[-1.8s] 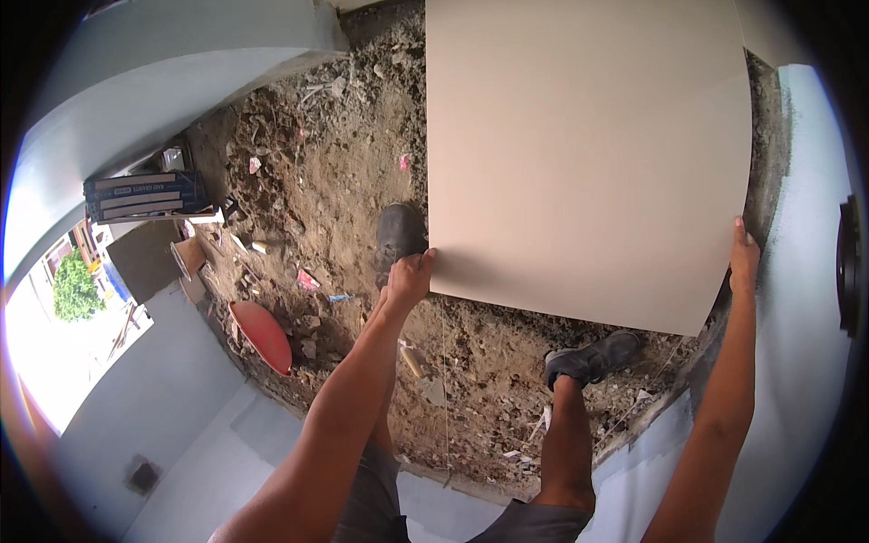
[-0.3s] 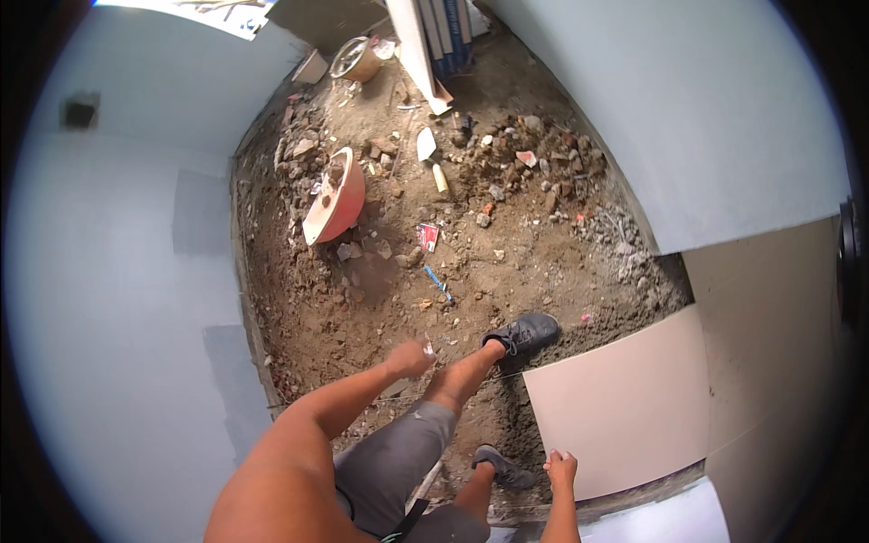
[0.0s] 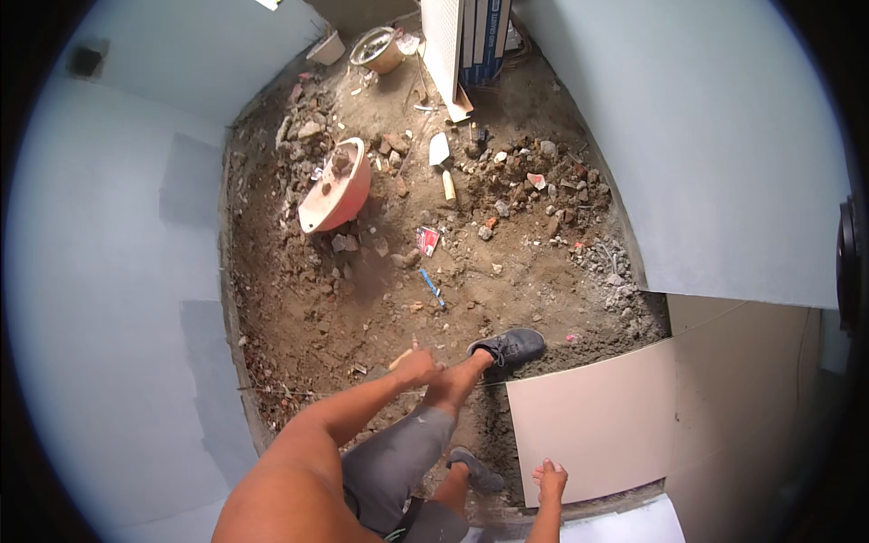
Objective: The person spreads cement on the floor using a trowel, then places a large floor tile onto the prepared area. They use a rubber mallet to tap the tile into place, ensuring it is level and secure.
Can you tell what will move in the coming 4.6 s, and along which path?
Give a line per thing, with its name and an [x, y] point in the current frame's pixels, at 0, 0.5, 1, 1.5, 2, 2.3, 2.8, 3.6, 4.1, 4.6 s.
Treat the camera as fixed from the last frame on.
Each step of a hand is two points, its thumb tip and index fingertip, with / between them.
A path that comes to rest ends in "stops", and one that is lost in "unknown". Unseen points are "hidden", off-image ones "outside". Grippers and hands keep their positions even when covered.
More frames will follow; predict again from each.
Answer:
left hand: [442, 367]/[429, 348] [397, 279]/[390, 280] [361, 186]/[356, 193] [248, 227]/[245, 238] [229, 138]/[227, 148] [246, 140]/[244, 150] [262, 193]/[267, 197] [241, 148]/[245, 161] [263, 79]/[266, 93] [274, 72]/[280, 84]
right hand: [547, 461]/[542, 463] [585, 542]/outside [638, 392]/[643, 402] [591, 38]/[604, 43] [431, 41]/[443, 48] [435, 18]/[449, 22] outside [339, 18]/[349, 13] [342, 32]/[345, 31] [329, 28]/[332, 29]

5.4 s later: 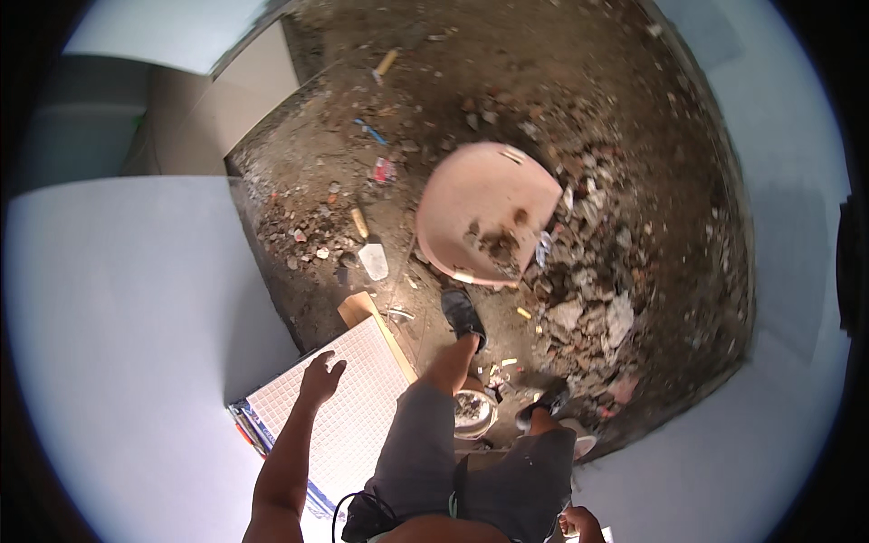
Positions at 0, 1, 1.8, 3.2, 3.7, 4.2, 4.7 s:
rubber mallet with wooden handle: hidden [501, 181] [266, 50] [251, 49] [250, 53] [227, 72] [245, 73]
left hand: [344, 363]/[331, 353] [268, 259]/[268, 269] [244, 146]/[236, 159] [255, 128]/[238, 148] [265, 102]/[244, 117] [264, 111]/[241, 124] [260, 120]/[236, 128]
right hand: [560, 514]/[564, 519] [519, 219]/[532, 224] [272, 45]/[278, 46] [252, 33]/[256, 32] [258, 41]/[259, 41] [245, 62]/[237, 60] [263, 63]/[256, 64]

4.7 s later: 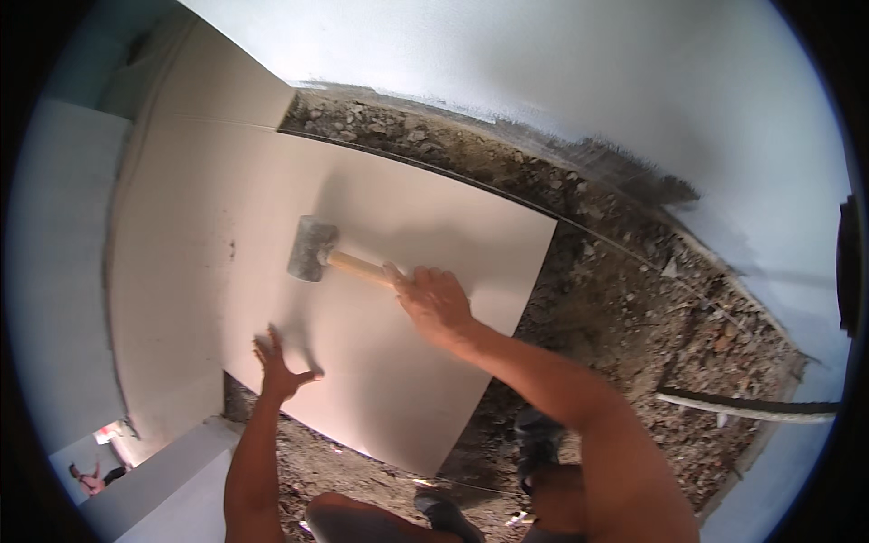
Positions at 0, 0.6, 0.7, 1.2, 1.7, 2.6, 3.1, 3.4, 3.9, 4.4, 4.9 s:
rubber mallet with wooden handle: [348, 263] [360, 268] [360, 268] [360, 268] [292, 212] [310, 201] [471, 273] [490, 289] [457, 416] [353, 341] [255, 311]
left hand: [319, 381]/[264, 328] [322, 371]/[265, 322] [322, 372]/[265, 322] [325, 367]/[268, 318] [360, 339]/[300, 286] [362, 333]/[300, 279] [350, 331]/[292, 279] [351, 327]/[297, 275] [363, 389]/[316, 332] [367, 391]/[305, 342] [368, 391]/[304, 345]
right hand: [407, 296]/[392, 273] [593, 201]/[592, 200] [612, 189]/[611, 185] [462, 279]/[467, 243] [342, 272]/[357, 258] [347, 260]/[379, 259] [515, 358]/[529, 354] [526, 352]/[539, 348] [503, 441]/[521, 427] [415, 417]/[430, 408] [306, 349]/[337, 347]

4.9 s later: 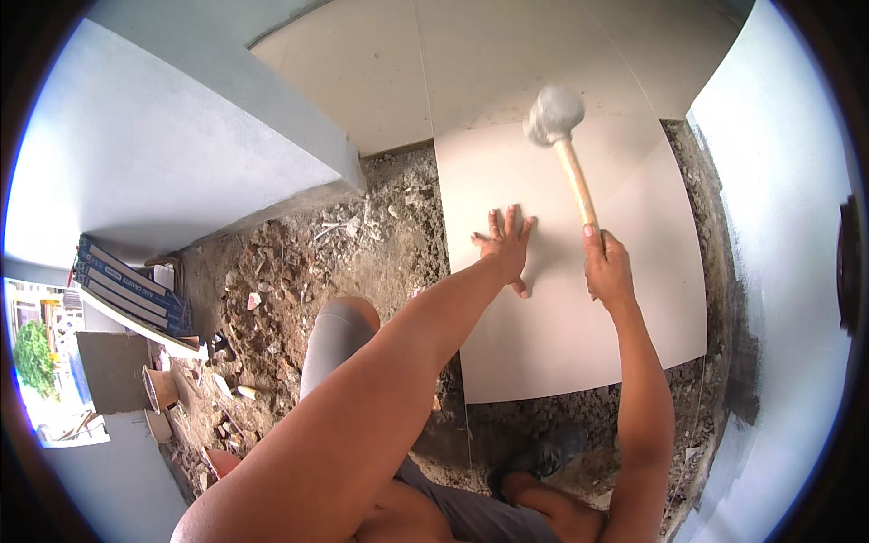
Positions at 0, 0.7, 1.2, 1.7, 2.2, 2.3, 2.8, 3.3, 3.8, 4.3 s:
rubber mallet with wooden handle: [569, 163] [518, 185] [555, 137] [658, 145] [662, 196] [632, 188] [543, 168] [638, 194] [680, 304] [667, 346]
left hand: [523, 297]/[528, 216] [524, 302]/[503, 226] [529, 296]/[526, 216] [537, 296]/[548, 216] [543, 297]/[554, 217] [537, 302]/[545, 222] unknown
right hand: [588, 230]/[591, 256] [540, 228]/[553, 246] [586, 212]/[592, 240] [652, 217]/[644, 243] [655, 242]/[650, 260] [638, 234]/[637, 260] [569, 230]/[577, 254] [643, 283]/[633, 303] [661, 367]/[650, 375] [655, 395]/[642, 406]

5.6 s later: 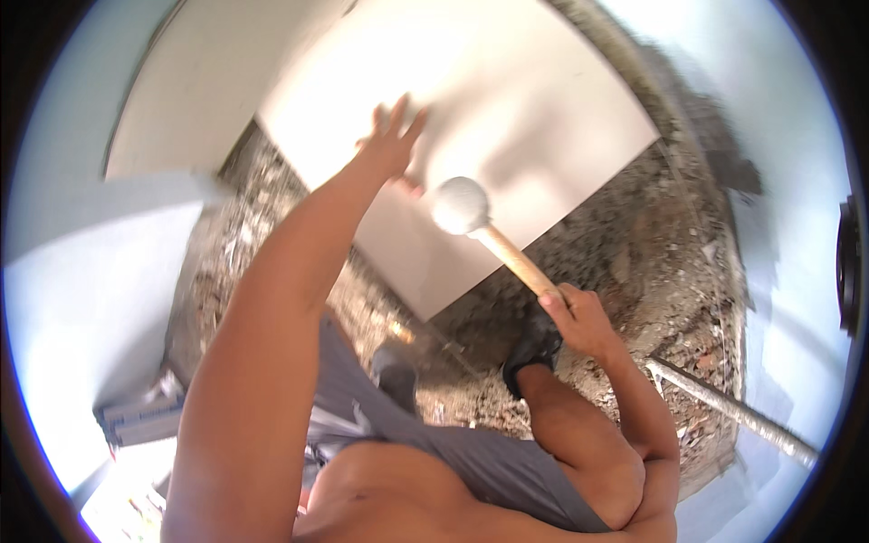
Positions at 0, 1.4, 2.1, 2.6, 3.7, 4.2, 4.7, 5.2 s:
rubber mallet with wooden handle: [494, 242] [665, 26] outside [265, 72] outside [686, 26] [683, 172] [569, 130]
left hand: [415, 193]/[421, 113] [465, 191]/[441, 105] [481, 185]/[452, 109] [473, 199]/[436, 157] [477, 200]/[433, 155] [450, 190]/[414, 157] [463, 189]/[421, 158] [386, 190]/[368, 194]
right hand: [544, 301]/[556, 307] [642, 132]/[626, 159] [509, 60]/[531, 90] [373, 103]/[409, 120] [534, 17]/[549, 45] [654, 147]/[632, 138] [643, 211]/[632, 213] [591, 170]/[591, 157]

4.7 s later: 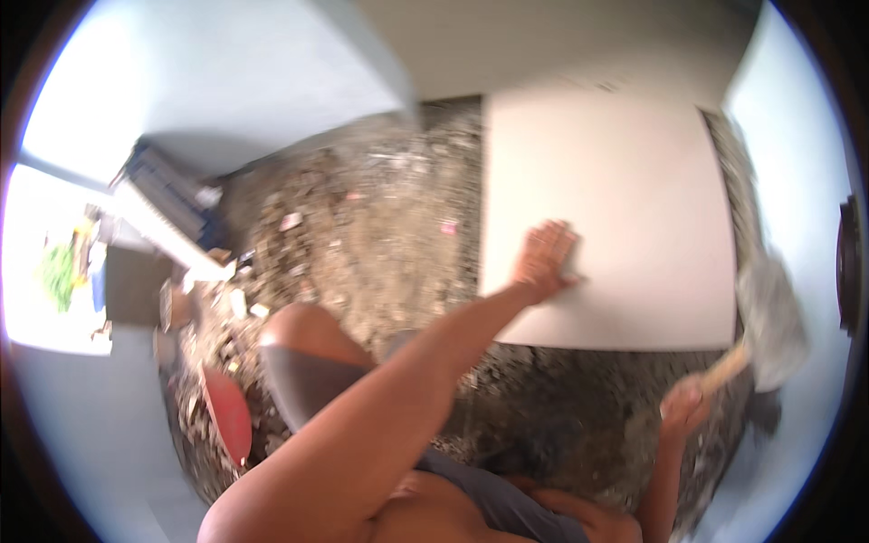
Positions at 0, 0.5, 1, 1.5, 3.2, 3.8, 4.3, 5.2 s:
rubber mallet with wooden handle: [744, 353] [689, 284] [612, 278] [406, 181] [361, 225] stops
steel trowel with wooden handle: [247, 307] [247, 307] [247, 307] [246, 322] [606, 234] [493, 364] [521, 356] [709, 360]
left hand: [581, 277]/[571, 231] [537, 229]/[518, 221] [289, 297]/[289, 314] [271, 322]/[271, 330] [493, 290]/[479, 270] [452, 226]/[440, 202] [454, 240]/[452, 198] [464, 248]/[462, 200]
right hand: [689, 385]/[678, 384] [674, 332]/[678, 326] [659, 316]/[664, 331] [481, 256]/[484, 232] [629, 304]/[646, 271] [553, 417]/[558, 391] [564, 403]/[574, 391] [726, 398]/[727, 393]

